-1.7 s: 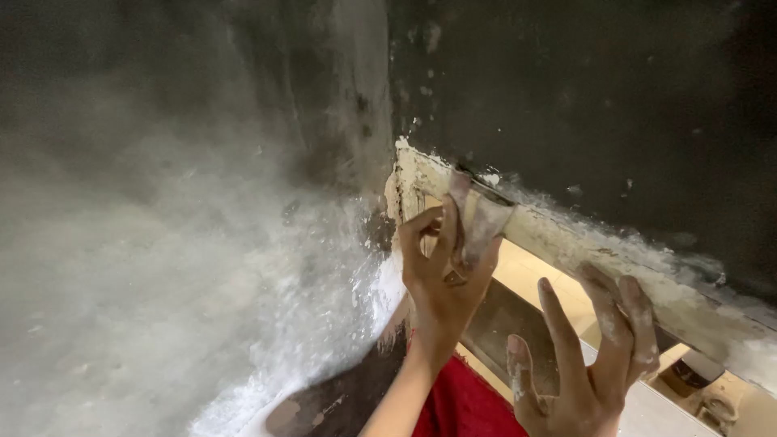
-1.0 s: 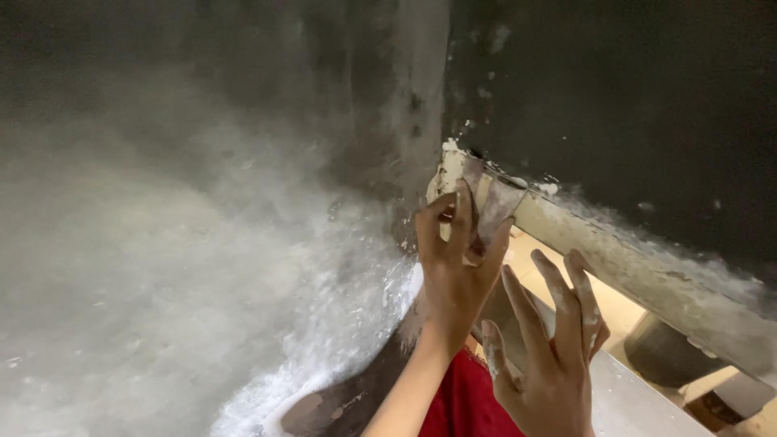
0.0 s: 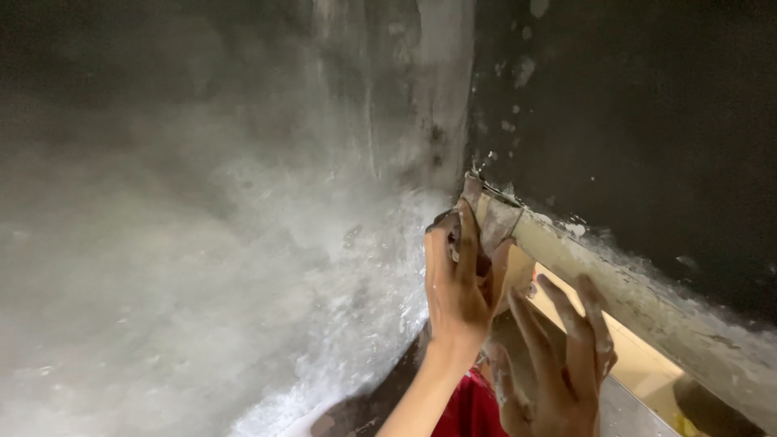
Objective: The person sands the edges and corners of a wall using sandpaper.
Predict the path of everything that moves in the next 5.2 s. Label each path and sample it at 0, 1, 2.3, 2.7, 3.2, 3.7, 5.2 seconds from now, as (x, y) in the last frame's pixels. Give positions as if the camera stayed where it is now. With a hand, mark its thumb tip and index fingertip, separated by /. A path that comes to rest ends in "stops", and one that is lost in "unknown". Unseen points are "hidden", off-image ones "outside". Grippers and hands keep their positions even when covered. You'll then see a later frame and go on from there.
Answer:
folded sandpaper: (492, 216) (516, 246) (491, 275) (503, 248) (518, 286) (515, 257) (500, 283)
left hand: (496, 251)/(466, 206) (530, 283)/(492, 234) (457, 346)/(464, 304) (404, 327)/(412, 299) (407, 329)/(417, 305) (413, 334)/(425, 311) (422, 321)/(436, 294)
right hand: (497, 344)/(516, 302) (504, 336)/(527, 298) (470, 311)/(508, 267) (471, 279)/(507, 248) (483, 305)/(522, 279) (484, 288)/(514, 264) (485, 317)/(496, 292)

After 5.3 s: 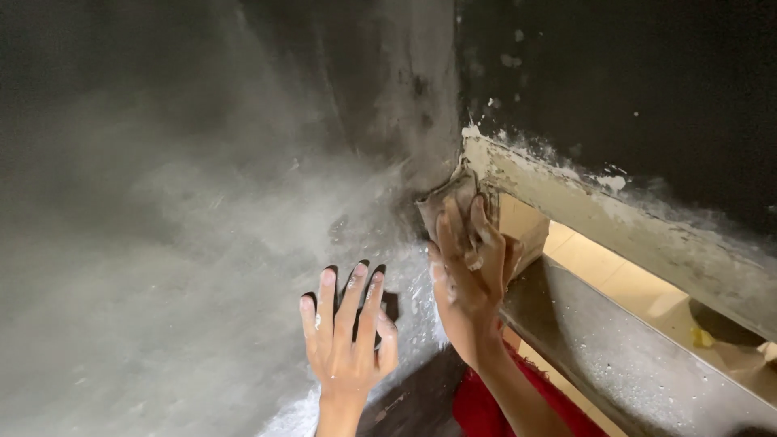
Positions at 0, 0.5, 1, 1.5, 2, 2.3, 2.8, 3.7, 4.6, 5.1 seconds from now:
folded sandpaper: (449, 206) (446, 222) (431, 247) (429, 232) (430, 235) (434, 248) (425, 243) (424, 268) (427, 270) (453, 292)
left hand: (371, 309)/(374, 277) (368, 314)/(372, 283) (370, 313)/(371, 278) (361, 314)/(361, 281) (361, 326)/(361, 292) (375, 313)/(366, 285) (367, 324)/(363, 292) (365, 330)/(363, 298) (363, 337)/(360, 302) (389, 371)/(389, 335)
right hand: (442, 254)/(447, 230) (451, 271)/(436, 243) (430, 285)/(423, 256) (422, 273)/(420, 246) (418, 273)/(419, 247) (424, 289)/(422, 261) (414, 284)/(415, 257) (416, 298)/(410, 272) (419, 303)/(420, 280) (441, 330)/(442, 307)

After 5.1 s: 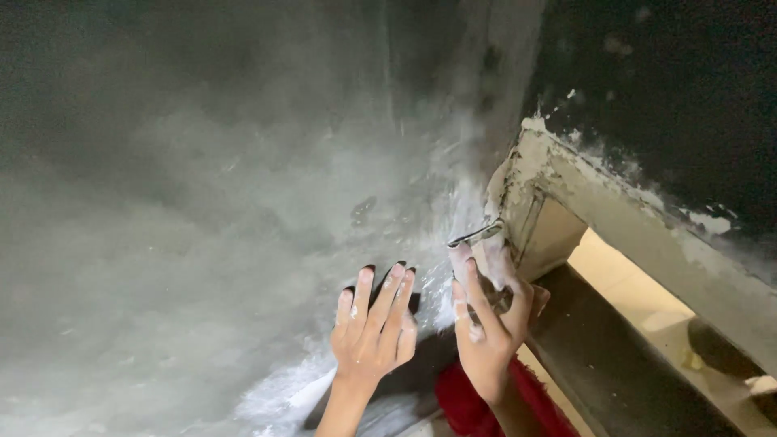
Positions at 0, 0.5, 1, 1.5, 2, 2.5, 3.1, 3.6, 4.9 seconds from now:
folded sandpaper: (481, 252) (479, 253) (480, 262) (477, 270) (491, 256) (488, 247) (492, 241) (492, 191) (494, 241)
left hand: (395, 308)/(406, 275) (396, 325)/(408, 296) (396, 329)/(407, 296) (399, 320)/(409, 292) (399, 323)/(408, 293) (398, 320)/(407, 292) (399, 324)/(410, 295) (396, 323)/(406, 292) (402, 320)/(408, 287)
right hand: (455, 285)/(467, 263) (452, 283)/(469, 267) (456, 293)/(471, 272) (450, 292)/(467, 271) (458, 283)/(480, 264) (457, 280)/(478, 260) (459, 270)/(480, 247) (460, 243)/(480, 224) (465, 263)/(486, 236)

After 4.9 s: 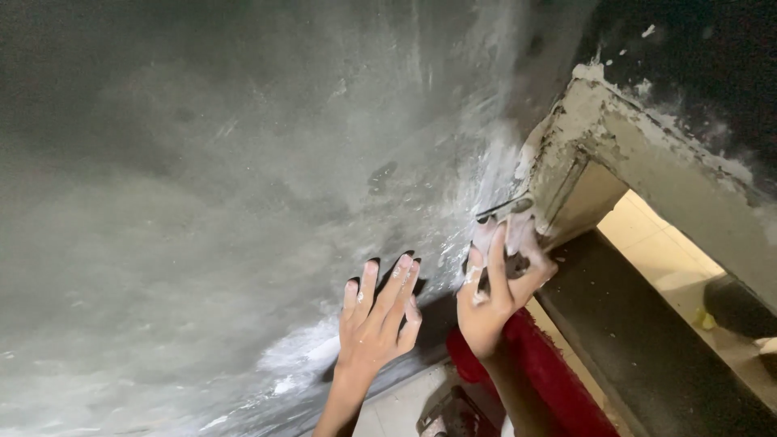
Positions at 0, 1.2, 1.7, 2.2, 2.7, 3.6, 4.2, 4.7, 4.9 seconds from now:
folded sandpaper: (505, 229) (488, 235) (478, 243) (464, 232) (479, 223) (483, 254) (530, 257) (540, 261) (542, 251)
left hand: (403, 296)/(412, 266) (407, 295)/(417, 264) (399, 289)/(409, 258) (384, 289)/(393, 256) (387, 291)/(398, 258) (409, 320)/(414, 294) (521, 305)/(510, 260) (544, 293)/(528, 260) (541, 292)/(528, 251)
right hand: (473, 248)/(497, 223) (459, 257)/(477, 236) (449, 261)/(468, 240) (438, 256)/(456, 231) (449, 249)/(465, 222) (453, 272)/(505, 253) (523, 292)/(557, 272) (569, 309)/(584, 267) (557, 303)/(577, 262)

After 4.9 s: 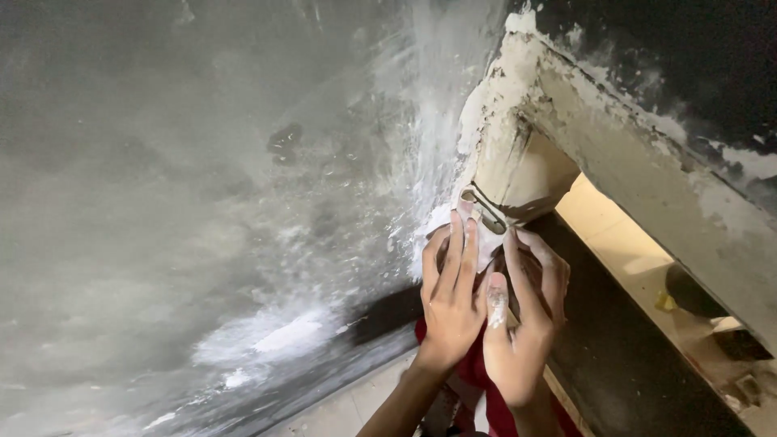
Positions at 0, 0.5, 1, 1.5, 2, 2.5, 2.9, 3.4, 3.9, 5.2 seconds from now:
folded sandpaper: (482, 223) (469, 226) (490, 229) (463, 207) (469, 212) (454, 222) (461, 236) (469, 234) (462, 225) (474, 214)
left hand: (486, 268)/(469, 225) (477, 258)/(451, 222) (487, 268)/(472, 231) (467, 250)/(444, 221) (469, 249)/(450, 220) (450, 256)/(436, 222) (455, 260)/(445, 234) (461, 269)/(446, 237) (460, 255)/(442, 227) (467, 245)/(451, 220)
right hand: (493, 274)/(512, 232) (523, 288)/(544, 240) (517, 287)/(531, 245) (504, 288)/(514, 250) (503, 282)/(513, 246) (518, 288)/(522, 243) (520, 287)/(524, 250) (471, 285)/(483, 238) (487, 290)/(485, 251) (476, 287)/(480, 253)

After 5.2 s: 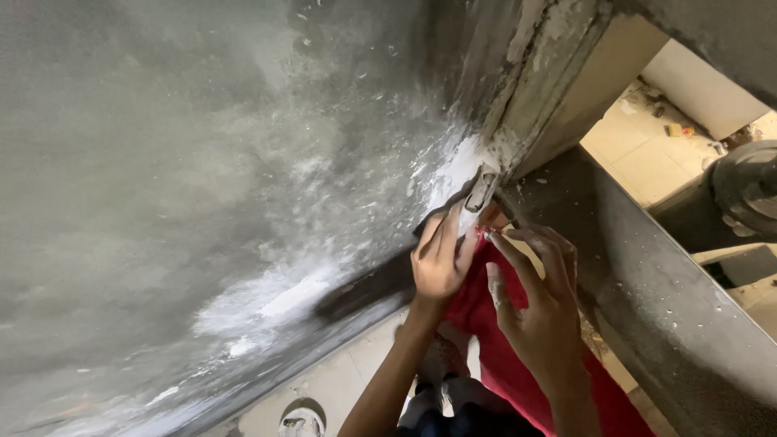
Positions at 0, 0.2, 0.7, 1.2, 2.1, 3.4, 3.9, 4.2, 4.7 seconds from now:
folded sandpaper: (477, 200) (459, 224) (465, 221) (473, 205) (455, 223) (497, 248) (534, 240) (555, 231) (579, 213)
left hand: (468, 231)/(456, 207) (456, 245)/(444, 219) (451, 243)/(449, 216) (464, 238)/(450, 215) (456, 248)/(440, 225) (476, 277)/(473, 261) (502, 269)/(503, 253) (507, 285)/(525, 259) (480, 279)/(496, 253)
right hand: (489, 269)/(493, 236) (488, 268)/(494, 236) (488, 267)/(494, 236) (487, 269)/(492, 235) (487, 281)/(478, 254) (501, 279)/(515, 242) (550, 258)/(576, 229) (535, 252)/(587, 215) (546, 226)/(604, 197)

